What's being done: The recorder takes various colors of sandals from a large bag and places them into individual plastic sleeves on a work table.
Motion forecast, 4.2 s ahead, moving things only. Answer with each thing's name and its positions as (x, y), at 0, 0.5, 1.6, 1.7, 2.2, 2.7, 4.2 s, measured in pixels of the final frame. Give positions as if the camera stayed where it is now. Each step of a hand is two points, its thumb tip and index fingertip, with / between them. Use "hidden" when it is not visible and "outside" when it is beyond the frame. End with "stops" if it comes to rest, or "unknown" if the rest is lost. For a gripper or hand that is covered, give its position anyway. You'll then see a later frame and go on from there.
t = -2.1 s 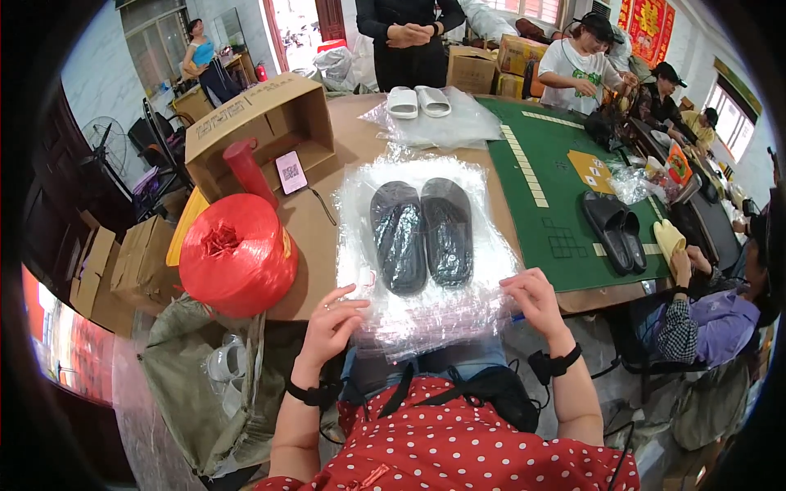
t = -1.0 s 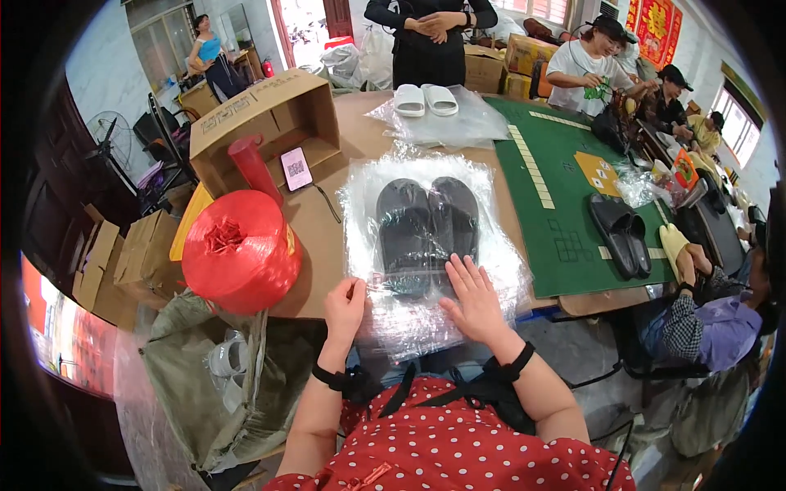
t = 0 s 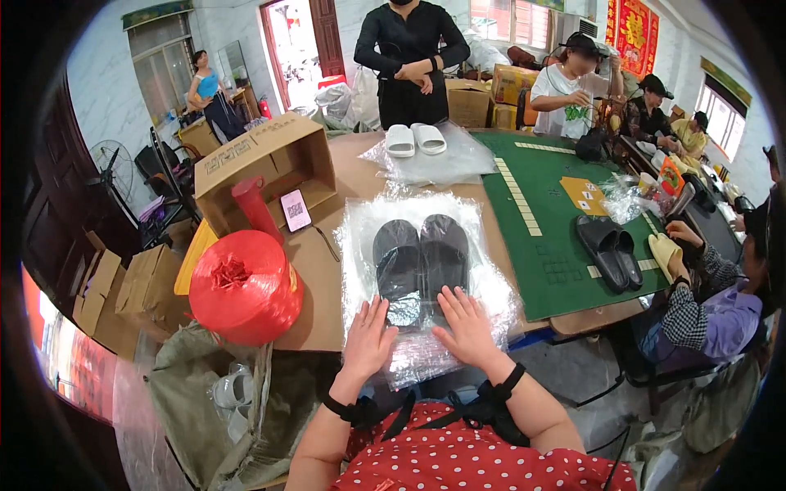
pair of black sandals: (420, 268) (420, 266) (430, 261) (431, 258) (214, 304) hidden hidden
clear plastic sleeve: (420, 268) (420, 268) (427, 265) (428, 261) (222, 303) hidden hidden
left hand: (394, 330)/(382, 301) (395, 306)/(364, 288) (396, 319)/(402, 299) (401, 323)/(408, 301) (263, 348)/(255, 339) (270, 398)/(274, 400) (168, 393)/(169, 384)

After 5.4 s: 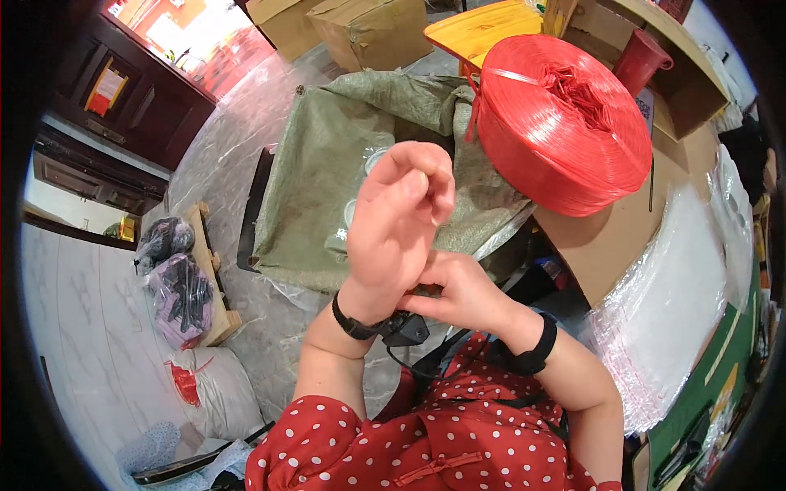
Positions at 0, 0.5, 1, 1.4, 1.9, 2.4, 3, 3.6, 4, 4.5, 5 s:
pair of black sandals: (685, 452) (685, 452) (685, 452) (685, 452) (685, 452) (685, 452) (685, 452) (685, 452) (688, 408) (672, 404) (684, 362)
large green woven sack: (375, 184) (375, 184) (382, 190) (385, 188) (386, 194) (391, 202) (462, 261) stops
left hand: (413, 178)/(425, 169) (366, 216)/(382, 203) (401, 291)/(410, 270) (397, 282)/(402, 268) (407, 308)/(407, 294) (407, 297)/(410, 303) (403, 276)/(396, 230) (662, 351)/(682, 338) (609, 344)/(633, 314) unknown
right hand: (405, 305)/(402, 293) (427, 265)/(432, 261) (436, 268)/(442, 266) (436, 272)/(426, 282) (432, 284)/(426, 280) (409, 317)/(429, 299) (494, 336)/(499, 321) (686, 439)/(686, 438) (692, 400)/(693, 412) (679, 405)/(677, 415) (685, 372)/(684, 382)

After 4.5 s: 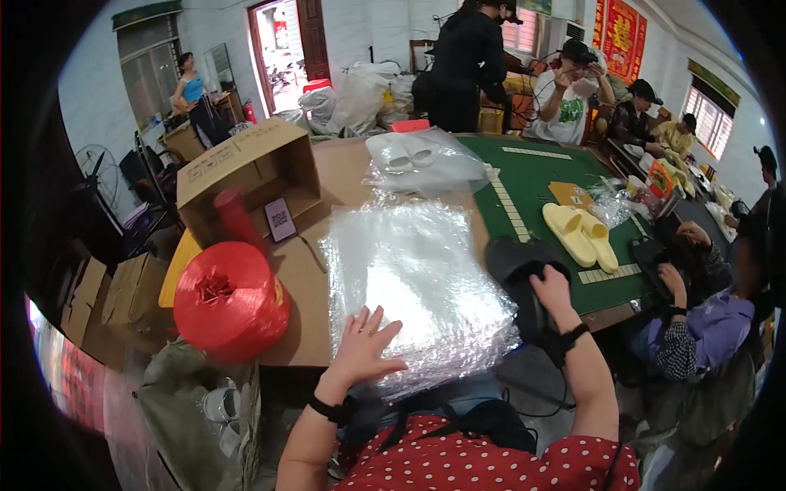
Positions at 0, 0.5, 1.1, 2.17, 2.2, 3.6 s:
pair of black sandals: (528, 285) (444, 291) (505, 293) (487, 361) (493, 356) (459, 360)
right hand: (534, 275)/(546, 277) (459, 289)/(476, 288) (515, 287)/(524, 294) (512, 362)/(510, 345) (518, 354)/(516, 340) (459, 350)/(479, 347)

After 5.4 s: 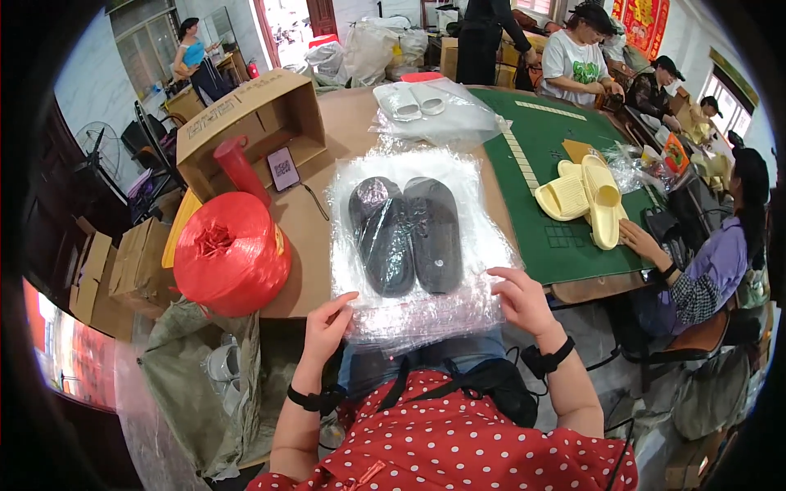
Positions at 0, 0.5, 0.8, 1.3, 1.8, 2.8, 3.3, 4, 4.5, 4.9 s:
pair of black sandals: (404, 234) (404, 234) (404, 234) (404, 234) (404, 234) (404, 234) (410, 238) (417, 239) (417, 234) (440, 223)
clear plastic sleeve: (415, 249) (414, 250) (412, 251) (410, 253) (411, 254) (412, 241) (413, 238) (419, 235) (421, 231) (445, 222)
left hand: (349, 310)/(355, 294) (340, 305)/(345, 291) (331, 297)/(340, 285) (340, 313)/(349, 305) (339, 313)/(348, 304) (353, 287)/(346, 300) (391, 296)/(395, 285) (391, 289)/(372, 264) (408, 276)/(396, 256) (416, 290)/(423, 270)
right hand: (496, 299)/(486, 289) (494, 318)/(485, 286) (480, 332)/(475, 294) (477, 307)/(478, 305) (467, 337)/(458, 333) (480, 270)/(481, 271) (437, 302)/(431, 277) (454, 285)/(474, 257) (466, 281)/(478, 256) (471, 279)/(505, 239)

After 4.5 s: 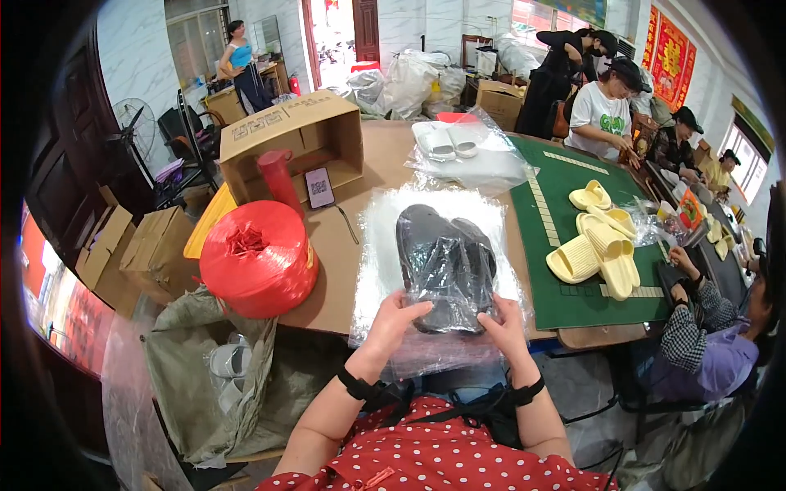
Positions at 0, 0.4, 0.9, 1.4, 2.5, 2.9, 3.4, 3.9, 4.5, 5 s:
pair of black sandals: (445, 268) (469, 260) (255, 247) (229, 365) hidden hidden hidden hidden hidden hidden
clear plastic sleeve: (445, 266) (469, 260) (263, 246) (230, 367) hidden hidden hidden hidden hidden hidden
pair of yellow sandals: (594, 254) (594, 254) (594, 254) (594, 254) (592, 248) (600, 229) (581, 246) (607, 197) (476, 277) (459, 265)
left hand: (428, 306)/(419, 286) (435, 319)/(444, 302) (285, 322)/(272, 306) (250, 388)/(245, 393) (411, 342)/(410, 311) (411, 343)/(411, 312) (410, 339)/(411, 309) (412, 339)/(412, 310) (415, 340)/(415, 305) (417, 301)/(404, 284)
right hand: (479, 318)/(493, 296) (486, 315)/(521, 282) (461, 332)/(477, 286) (461, 317)/(462, 305) (586, 248)/(594, 251) (592, 216)/(606, 219) (568, 194)/(572, 183) (583, 130)/(587, 129) (477, 260)/(483, 254) (475, 266)/(478, 261)

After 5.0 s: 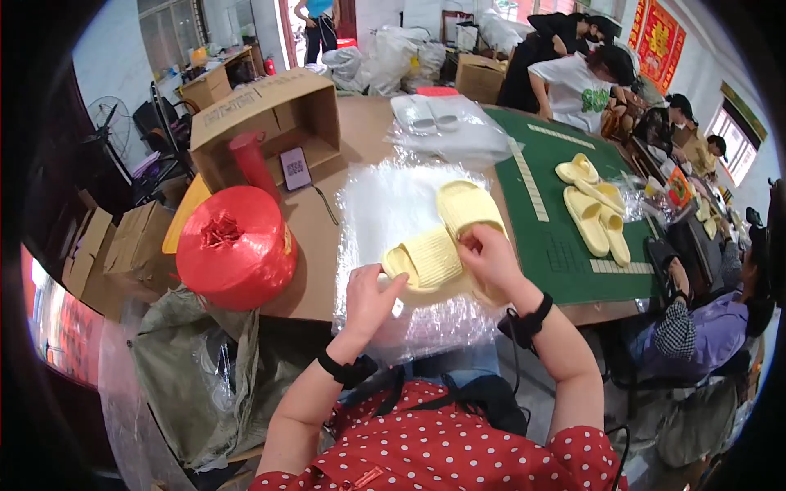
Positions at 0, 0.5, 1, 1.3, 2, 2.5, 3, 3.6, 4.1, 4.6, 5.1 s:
pair of yellow sandals: (448, 245) (426, 272) (428, 280) (468, 244) (562, 207) (531, 261) (544, 296) (537, 306) (528, 310) (458, 344) (455, 319)
clear plastic sleeve: (411, 252) (411, 252) (411, 252) (411, 252) (411, 252) (421, 253) (426, 252) (419, 251) (419, 255) (427, 243) (430, 245)
left hand: (405, 283)/(390, 266) (376, 243)/(377, 242) (376, 256)/(383, 246) (390, 305)/(387, 268) (417, 319)/(408, 278) (413, 313)/(413, 287) (420, 321)/(417, 290) (407, 272)/(414, 280) (418, 311)/(421, 289) (420, 276)/(420, 274) (446, 297)/(453, 287)
right hand: (465, 245)/(467, 240) (453, 263)/(455, 257) (425, 276)/(434, 271) (456, 240)/(467, 240) (561, 216)/(548, 211) (540, 261)/(536, 250) (550, 296)/(547, 284) (544, 307)/(544, 290) (536, 311)/(538, 293) (473, 353)/(485, 347) (455, 318)/(470, 318)

